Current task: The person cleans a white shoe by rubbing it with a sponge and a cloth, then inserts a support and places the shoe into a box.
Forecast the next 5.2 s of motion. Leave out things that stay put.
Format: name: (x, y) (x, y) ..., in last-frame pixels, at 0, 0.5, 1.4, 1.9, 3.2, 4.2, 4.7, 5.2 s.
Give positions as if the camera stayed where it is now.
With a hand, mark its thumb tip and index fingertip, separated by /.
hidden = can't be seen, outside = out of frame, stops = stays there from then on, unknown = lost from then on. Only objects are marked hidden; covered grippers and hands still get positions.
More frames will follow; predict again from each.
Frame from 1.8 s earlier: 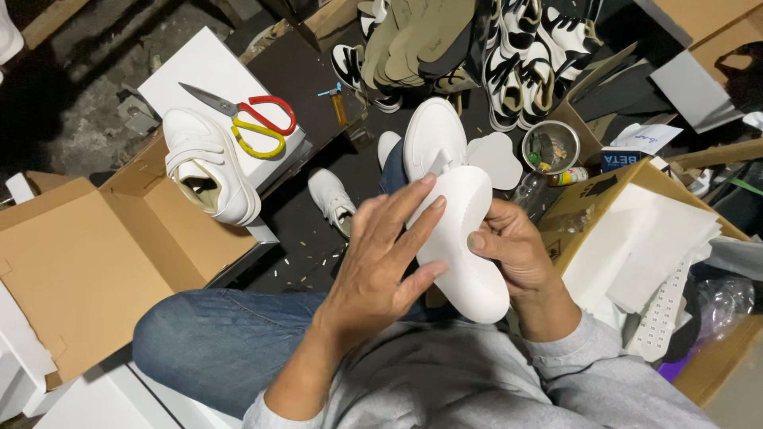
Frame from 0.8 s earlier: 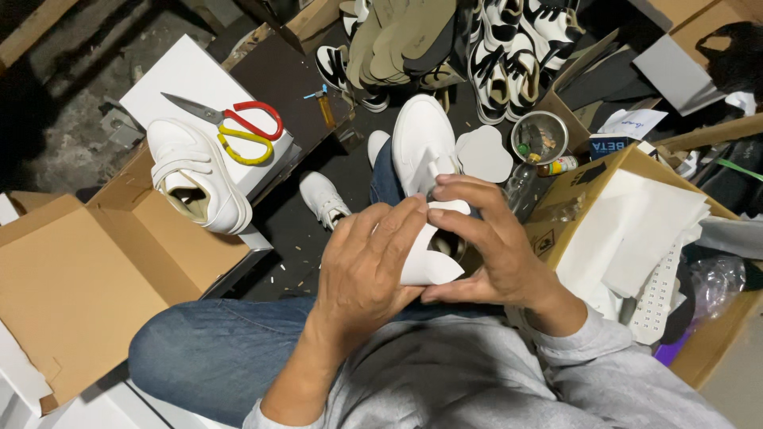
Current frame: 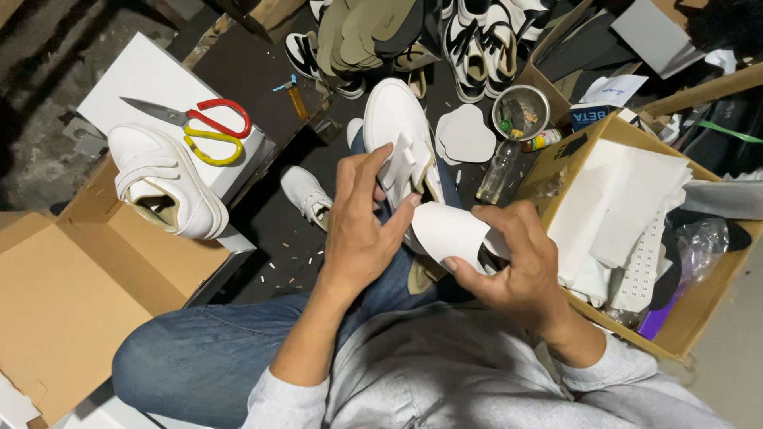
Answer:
white velcro sneaker: (403, 155) (407, 157) (426, 167) (420, 167) (412, 169) (423, 169) (417, 161) (383, 168)
white cardboard shoe support insert: (451, 235) (452, 230) (448, 222) (430, 223) hidden hidden hidden hidden
left hand: (413, 204)/(385, 154) (415, 205)/(394, 161) (414, 220)/(389, 174) (422, 228)/(415, 227) (408, 215)/(407, 180) (416, 227)/(408, 177) (390, 192)/(410, 197) (335, 185)/(359, 161)
right hand: (452, 261)/(479, 213) (450, 245)/(477, 206) (456, 246)/(468, 204) (445, 234)/(454, 234) (441, 194)/(438, 183) (440, 217)/(439, 188) (439, 162)/(421, 152) (387, 167)/(376, 153)

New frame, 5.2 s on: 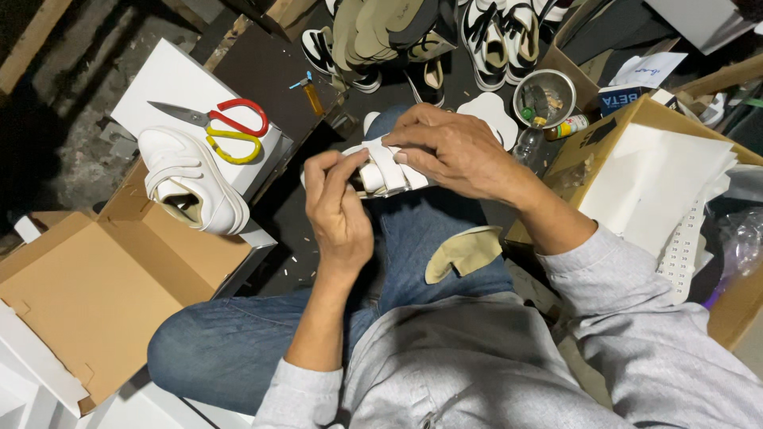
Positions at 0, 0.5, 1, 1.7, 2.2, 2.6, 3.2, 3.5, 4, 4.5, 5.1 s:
white velcro sneaker: (391, 164) (404, 169) (413, 161) (410, 157) (413, 151) (415, 149) (408, 148) (409, 145) (418, 137) (420, 147) (403, 160)
left hand: (347, 182)/(370, 158) (387, 188)/(384, 149) (396, 184)/(388, 141) (398, 193)/(386, 136) (414, 190)/(420, 182) (405, 186)/(413, 178) (408, 179)/(401, 176) (407, 178)/(399, 175) (403, 167)/(394, 163) (398, 189)/(399, 174) (400, 202)/(387, 181)
right hand: (399, 162)/(388, 148) (393, 157)/(401, 151) (425, 257)/(415, 249) (436, 188)/(441, 174) (440, 161)/(447, 147) (436, 166)/(443, 154) (421, 179)/(423, 176) (427, 163)/(426, 167) (426, 193)/(411, 186) (439, 219)/(434, 214) (403, 145)/(405, 140)

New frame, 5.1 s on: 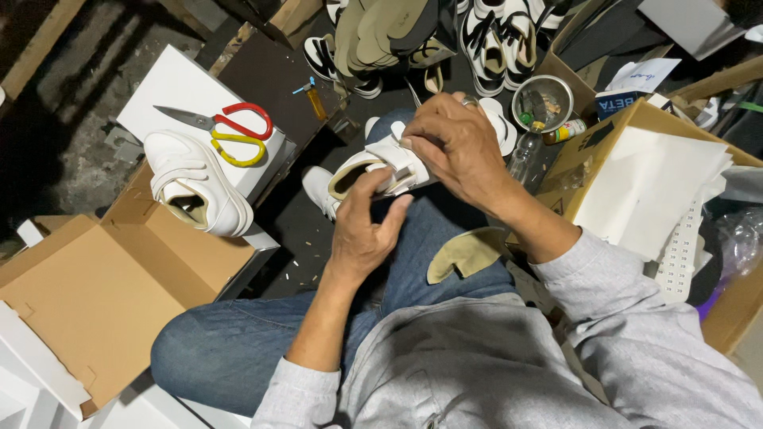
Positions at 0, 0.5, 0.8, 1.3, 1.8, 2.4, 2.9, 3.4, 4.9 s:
white velcro sneaker: (408, 158) (405, 156) (400, 165) (394, 167) (416, 147) stops
left hand: (405, 200)/(393, 179) (378, 186)/(381, 172) (405, 203)/(405, 196) (400, 211)/(404, 205) (385, 183)/(384, 165) (387, 193)/(390, 182) (394, 203)/(408, 193) (398, 197)/(410, 191) (400, 198)/(398, 188)
right hand: (408, 144)/(409, 139) (423, 133)/(410, 137) (405, 176)/(397, 161) (398, 169)/(404, 168) (438, 241)/(436, 237) (409, 230)/(408, 225) (431, 201)/(429, 197) (431, 199)/(423, 191) (418, 181)/(417, 178)

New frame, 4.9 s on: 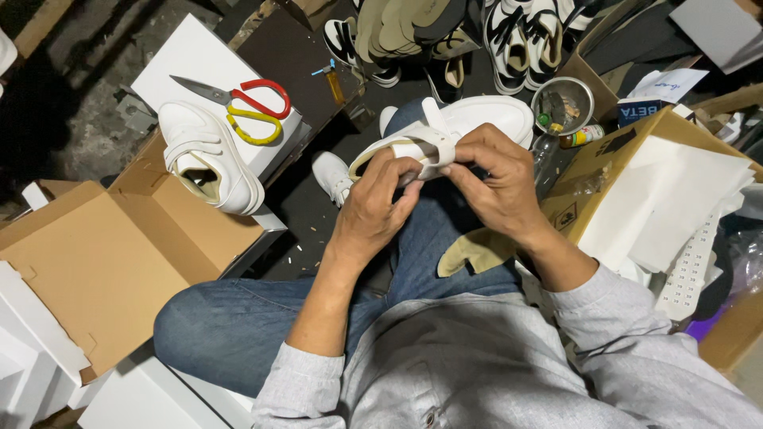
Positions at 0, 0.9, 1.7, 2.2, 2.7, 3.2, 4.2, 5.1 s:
white velcro sneaker: (444, 136) (447, 136) (446, 131) (444, 126) (452, 138) (444, 159) (434, 184) (432, 195)
left hand: (421, 186)/(421, 176) (419, 181)/(414, 182) (411, 168)/(411, 165) (412, 175)/(412, 158) (402, 184)/(395, 156) (411, 201)/(399, 145) (432, 222)/(418, 200) (433, 221)/(401, 183)
right hand: (442, 171)/(441, 167) (438, 183)/(436, 187) (441, 181)/(432, 176) (436, 178)/(432, 176) (433, 209)/(425, 205) (469, 202)/(461, 202) (436, 179)/(426, 169) (434, 191)/(430, 174)

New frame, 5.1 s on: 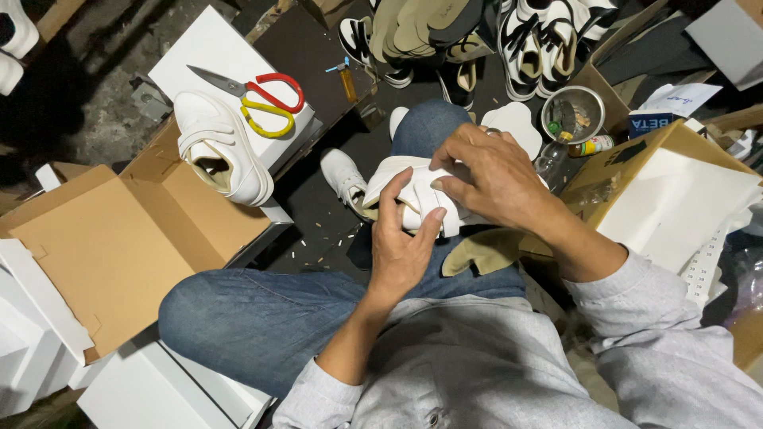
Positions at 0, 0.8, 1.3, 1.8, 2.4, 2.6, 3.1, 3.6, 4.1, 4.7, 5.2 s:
white velcro sneaker: (439, 194) (458, 204) (475, 109) (438, 148) (457, 141) (457, 139) (466, 136) (455, 134) stops
tan cleaning cloth: (480, 250) (480, 250) (480, 250) (480, 250) (480, 250) (484, 252) (457, 234) (453, 233) (448, 231) (447, 231) (455, 229)
white tissue paper sheet: (700, 214) (700, 214) (700, 214) (700, 214) (700, 214) (700, 214) (700, 214) (700, 214) (702, 212) (691, 218) outside
left hand: (440, 219)/(410, 180) (375, 195)/(381, 179) (384, 390)/(432, 354) outside (417, 262)/(414, 231) (475, 276)/(456, 241) (428, 255)/(424, 249) (434, 259)/(424, 234) (420, 252)/(410, 231) (418, 252)/(411, 233) (397, 237)/(387, 214)
right hand: (442, 188)/(438, 172) (420, 194)/(413, 174) (469, 182)/(522, 102) (478, 193)/(496, 147) (502, 207)/(534, 155) (491, 200)/(516, 183) (534, 209)/(543, 161) (582, 189)/(582, 161) (720, 227)/(743, 204) (754, 191)/(751, 192) outside

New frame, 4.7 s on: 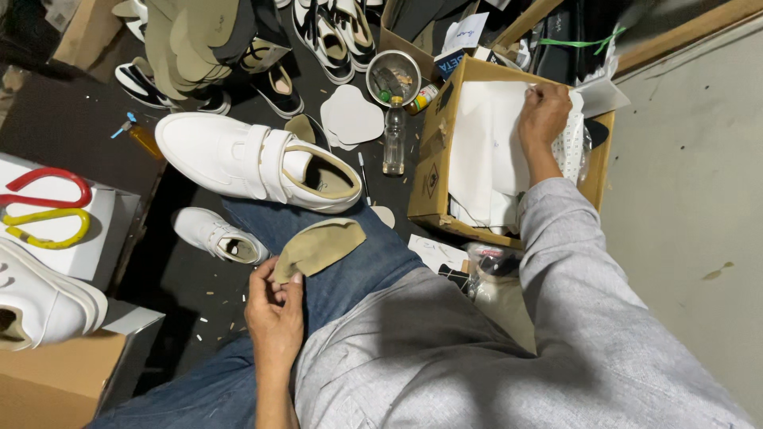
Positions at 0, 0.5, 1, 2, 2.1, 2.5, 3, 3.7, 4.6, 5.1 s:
white velcro sneaker: (259, 162) (259, 162) (259, 162) (259, 162) (259, 162) (279, 153) (167, 169) outside outside outside
white tissue paper sheet: (510, 133) (542, 112) (316, 241) (113, 383) outside outside outside outside outside (45, 351)
left hand: (298, 284)/(283, 267) (254, 290)/(228, 275) (316, 364)/(209, 282) outside outside outside outside outside (20, 398)/outside (71, 357)/(54, 339)
right hand: (538, 94)/(537, 95) (618, 21)/(613, 34) (242, 184)/(181, 117) (215, 194)/(180, 150) (252, 184)/(226, 147) (326, 201)/(344, 168) (244, 203)/(251, 185) (12, 368)/(35, 361) (64, 415)/(73, 379) (74, 336)/(47, 321)

